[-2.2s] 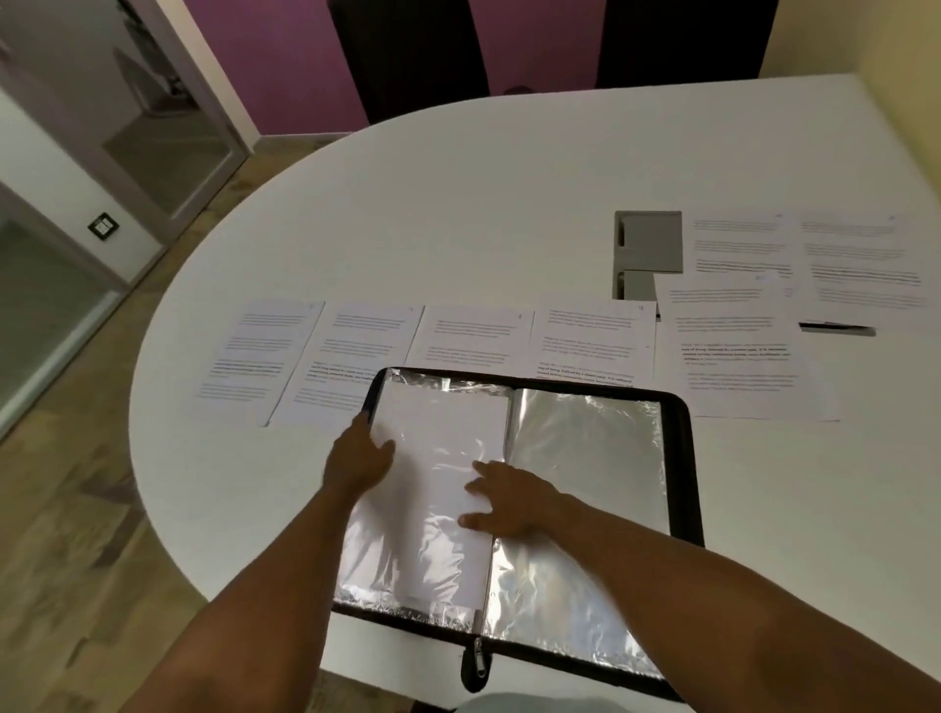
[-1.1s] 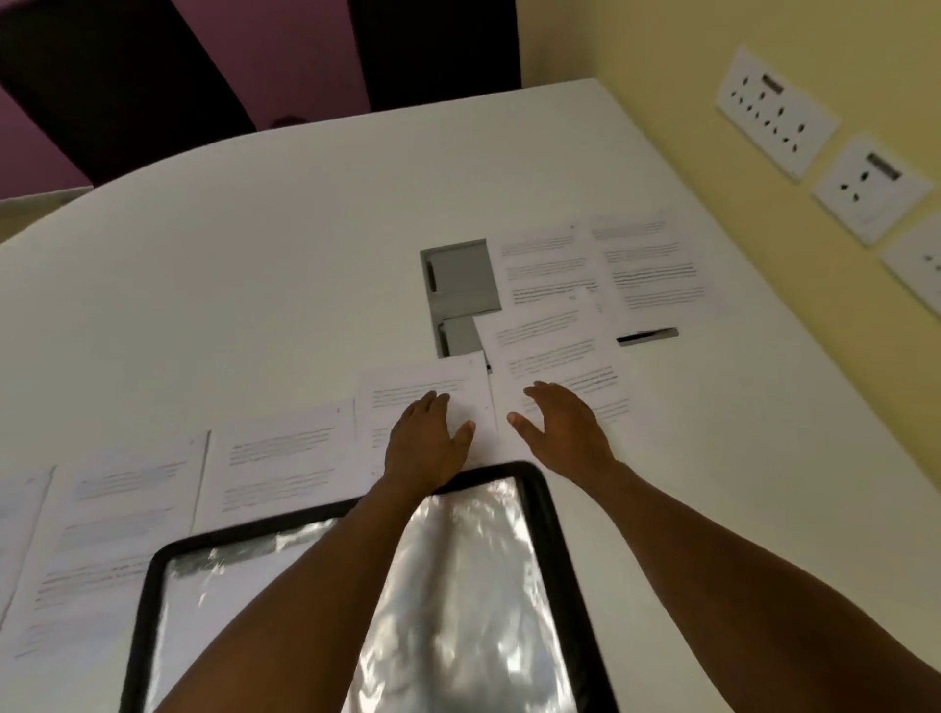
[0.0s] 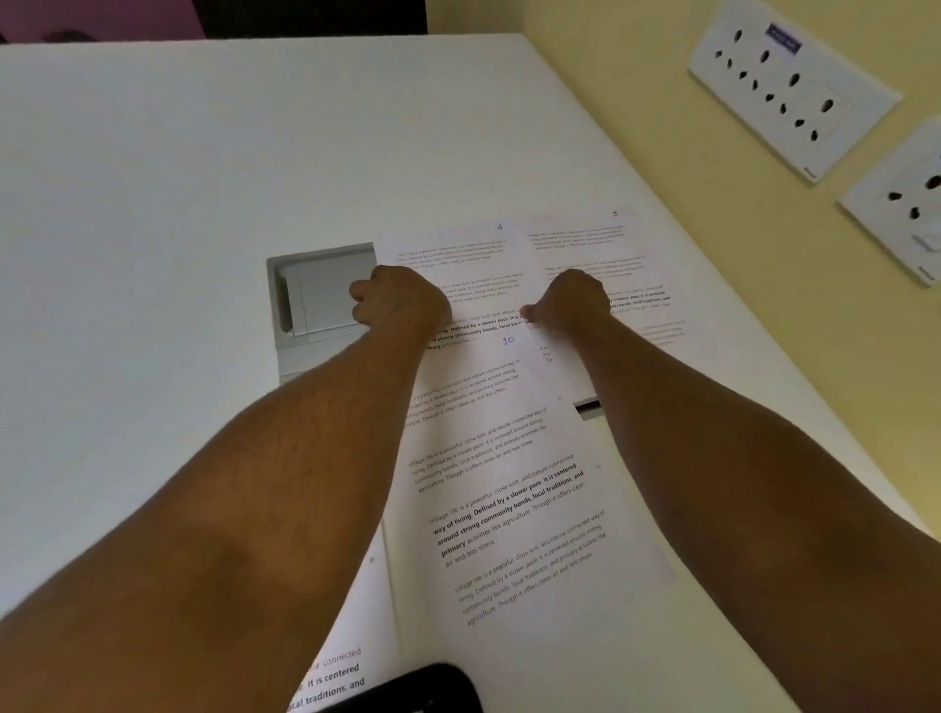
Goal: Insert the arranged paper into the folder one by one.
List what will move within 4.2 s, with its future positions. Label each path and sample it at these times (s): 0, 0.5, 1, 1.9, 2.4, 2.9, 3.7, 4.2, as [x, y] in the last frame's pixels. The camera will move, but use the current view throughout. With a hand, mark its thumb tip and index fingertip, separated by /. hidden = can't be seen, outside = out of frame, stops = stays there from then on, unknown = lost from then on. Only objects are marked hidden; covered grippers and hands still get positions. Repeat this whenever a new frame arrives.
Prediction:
printed sheet numbered 4: [463, 294] [471, 298] [485, 303] [358, 215] outside outside outside outside
left hand: [441, 313]/[385, 289] [440, 308]/[395, 286] [463, 294]/[422, 277] [345, 182]/[309, 165] outside/[244, 621] outside outside outside
right hand: [525, 309]/[562, 295] [473, 401]/[501, 351] [524, 455]/[555, 388] [526, 457]/[556, 389] [658, 584]/[529, 634] outside outside outside

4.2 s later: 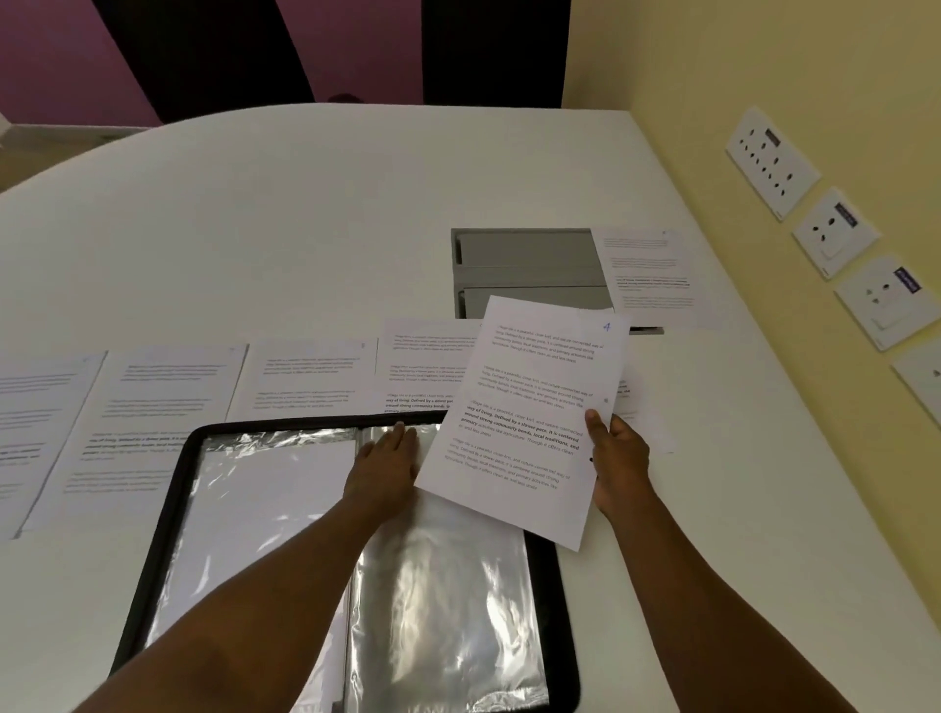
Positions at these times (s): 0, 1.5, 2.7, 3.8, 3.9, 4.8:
printed sheet numbered 4: [529, 415] [574, 368] [460, 299] [446, 343] [443, 345] [431, 394]
black zip folder with clear plastic sleeves: [353, 573] [365, 526] [353, 502] [356, 516] stops
left hand: [408, 463]/[408, 426] [428, 427]/[430, 425] [430, 422]/[436, 423] [398, 432]/[409, 414] [393, 433]/[408, 415] [404, 428]/[417, 427]
right hand: [589, 412]/[583, 410] [620, 380]/[614, 378] [490, 330]/[489, 321] [488, 339]/[487, 336] [487, 338]/[485, 335] [469, 388]/[462, 381]

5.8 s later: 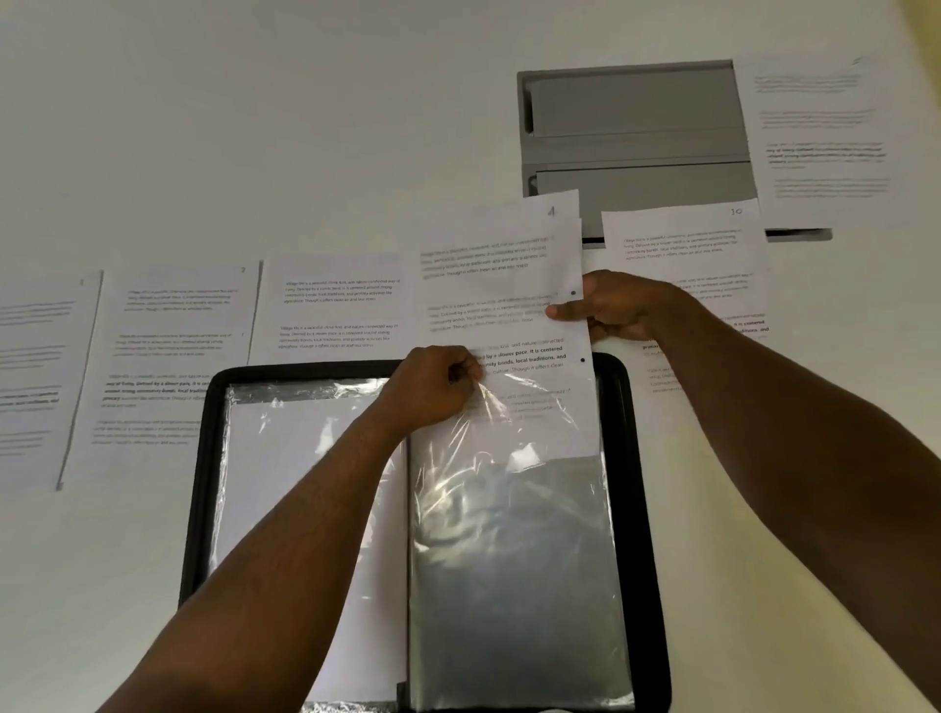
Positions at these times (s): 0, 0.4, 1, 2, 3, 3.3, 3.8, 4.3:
printed sheet numbered 4: [501, 331] [503, 314] [498, 327] [499, 349] [505, 439] [504, 445] [505, 501] [509, 526]
left hand: [465, 381]/[478, 380] [471, 382]/[473, 382] [533, 378]/[519, 392] [578, 372]/[572, 387] [494, 394]/[489, 387] [452, 386]/[458, 383] [453, 382]/[465, 379] [456, 378]/[465, 372]
right hand: [549, 315]/[541, 307] [546, 300]/[538, 291] [540, 320]/[534, 308] [541, 321]/[541, 314] [542, 342]/[541, 330] [527, 319]/[523, 310] [525, 361]/[516, 361] [528, 347]/[518, 351]

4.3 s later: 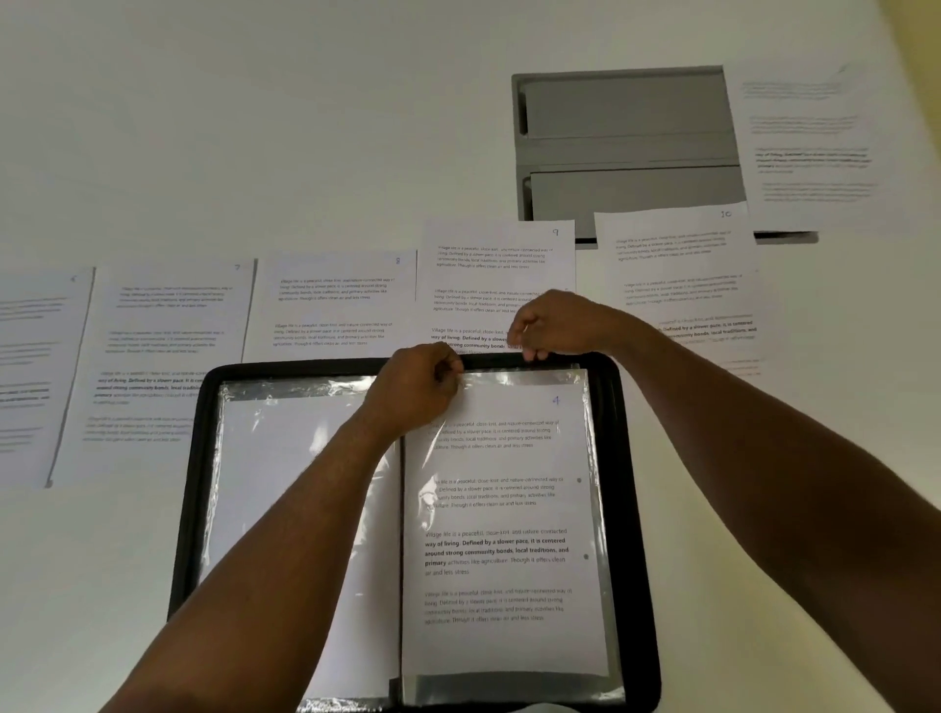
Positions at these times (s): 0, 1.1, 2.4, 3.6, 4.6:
printed sheet numbered 4: [504, 522] [504, 522] [461, 559] [287, 572] hidden
black zip folder with clear plastic sleeves: [403, 532] [405, 557] [400, 547] [409, 506] [409, 506]
left hand: [450, 376]/[459, 370] [385, 581]/[347, 515] [296, 616]/[293, 565] [233, 585]/[207, 534] [683, 429]/[656, 393]
right hand: [521, 345]/[512, 349] [532, 593]/[585, 546] [528, 611]/[533, 641] [402, 604]/[426, 570] [736, 404]/[743, 386]

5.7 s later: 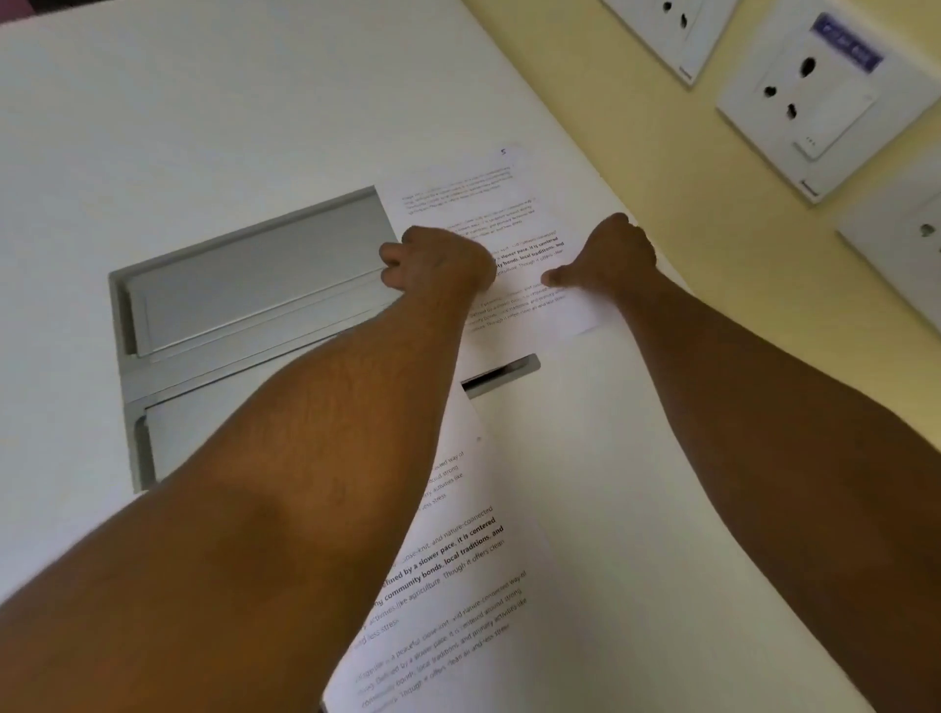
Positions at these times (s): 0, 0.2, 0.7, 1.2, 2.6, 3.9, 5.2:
printed sheet numbered 5: [493, 250] [494, 249] [505, 248] [450, 290] outside outside [9, 544]
black zip folder with clear plastic sleeves: hidden hidden hidden [326, 647] [326, 647] outside outside
left hand: [484, 274]/[415, 248] [493, 274]/[412, 245] [491, 246]/[440, 230] [389, 293]/[383, 272] outside outside outside
right hand: [540, 275]/[615, 231] [543, 273]/[601, 245] [537, 276]/[602, 246] [552, 346]/[567, 344] outside outside [114, 644]/[128, 609]

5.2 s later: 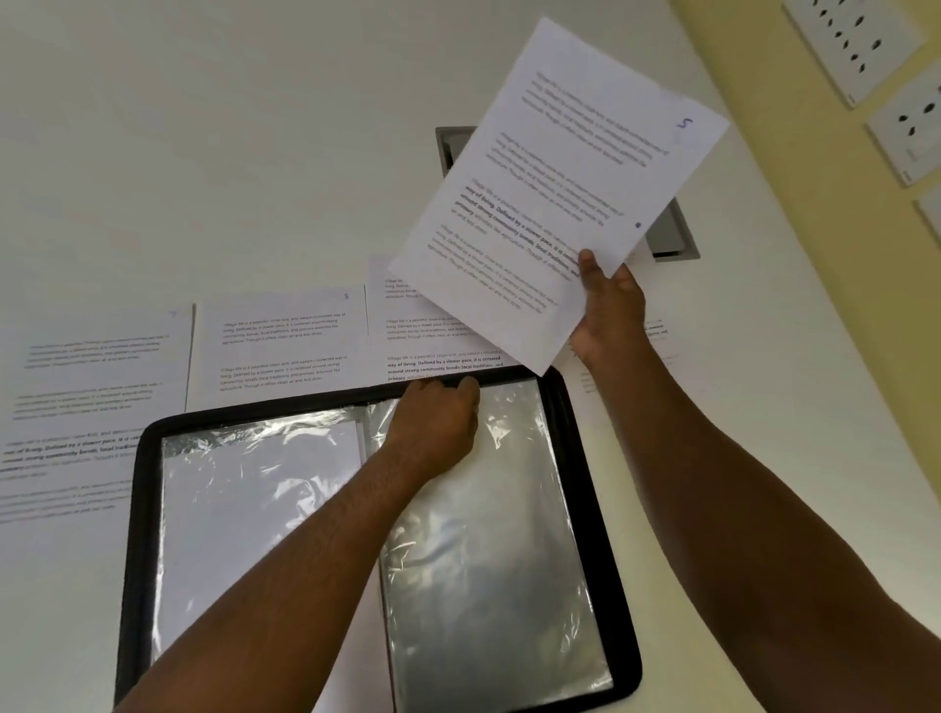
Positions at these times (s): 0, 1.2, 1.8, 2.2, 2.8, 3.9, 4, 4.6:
printed sheet numbered 5: [556, 198] [461, 283] [436, 306] [451, 334] [457, 415] [478, 504] [482, 524] [482, 554]
left hand: [471, 397]/[467, 398] [462, 403]/[454, 380] [415, 409]/[428, 388] [430, 407]/[434, 407] [429, 400]/[430, 403] [428, 401]/[433, 403] [428, 399]/[432, 401] [423, 408]/[413, 376]
right hand: [575, 257]/[580, 247] [501, 309]/[500, 296] [483, 314]/[480, 303] [489, 347]/[477, 328] [490, 367]/[479, 346] [465, 380]/[466, 380] [471, 397]/[470, 397] [509, 376]/[505, 402]

